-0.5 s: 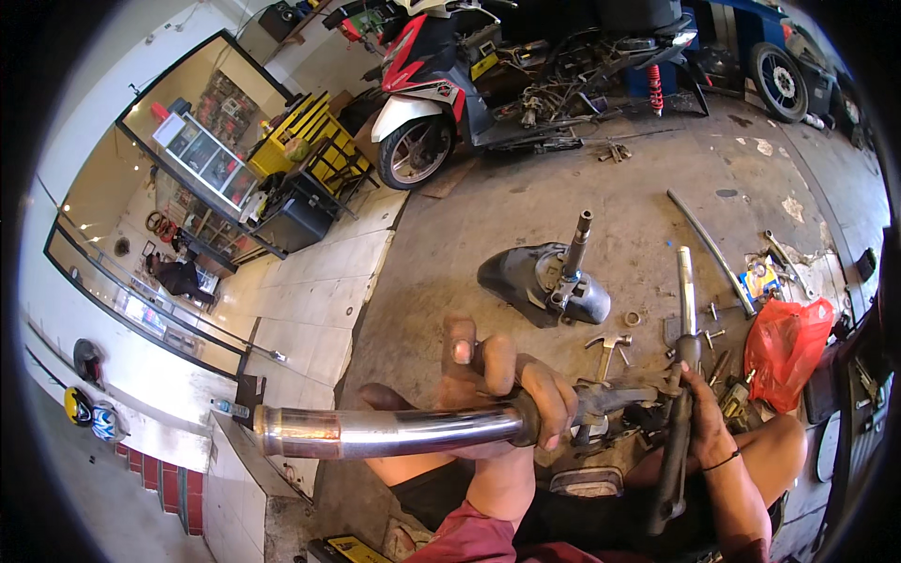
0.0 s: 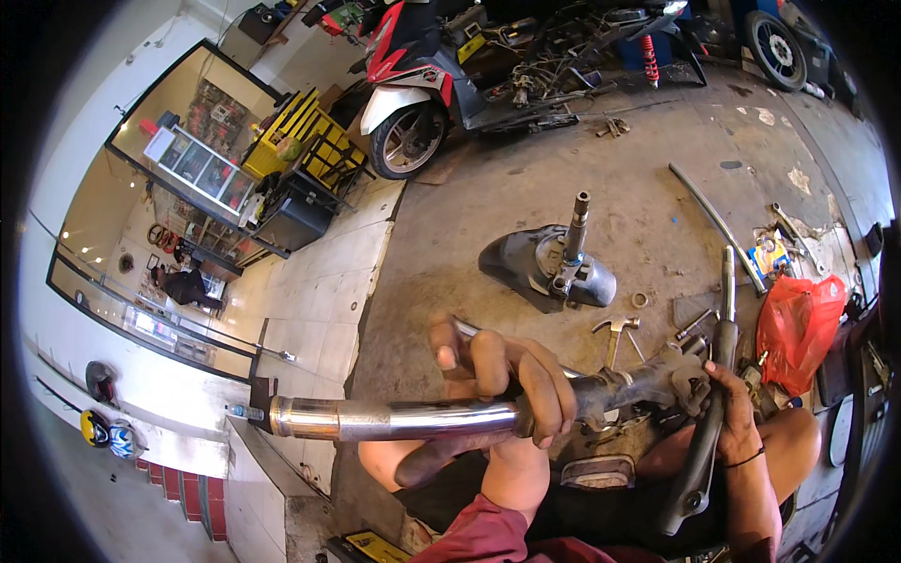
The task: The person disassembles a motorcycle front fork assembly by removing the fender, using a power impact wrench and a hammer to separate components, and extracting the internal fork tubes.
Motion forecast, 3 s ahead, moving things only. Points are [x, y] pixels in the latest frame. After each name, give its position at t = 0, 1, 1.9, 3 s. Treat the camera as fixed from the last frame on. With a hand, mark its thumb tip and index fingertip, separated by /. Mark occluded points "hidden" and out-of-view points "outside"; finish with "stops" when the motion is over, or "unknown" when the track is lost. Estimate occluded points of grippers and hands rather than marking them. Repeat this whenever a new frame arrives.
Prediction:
fork leg with chrome tube and dark housing: [542, 412] [567, 384] [611, 378] [481, 365]
fork leg with chrome tube and dark housing: [721, 369] [810, 350] [839, 360] [660, 337]
left hand: [415, 449]/[456, 358] [391, 394]/[443, 351] [546, 375]/[510, 337] [407, 322]/[406, 329]
right hand: [712, 361]/[704, 370] [783, 377]/[777, 343] [815, 376]/[814, 345] [631, 396]/[641, 374]

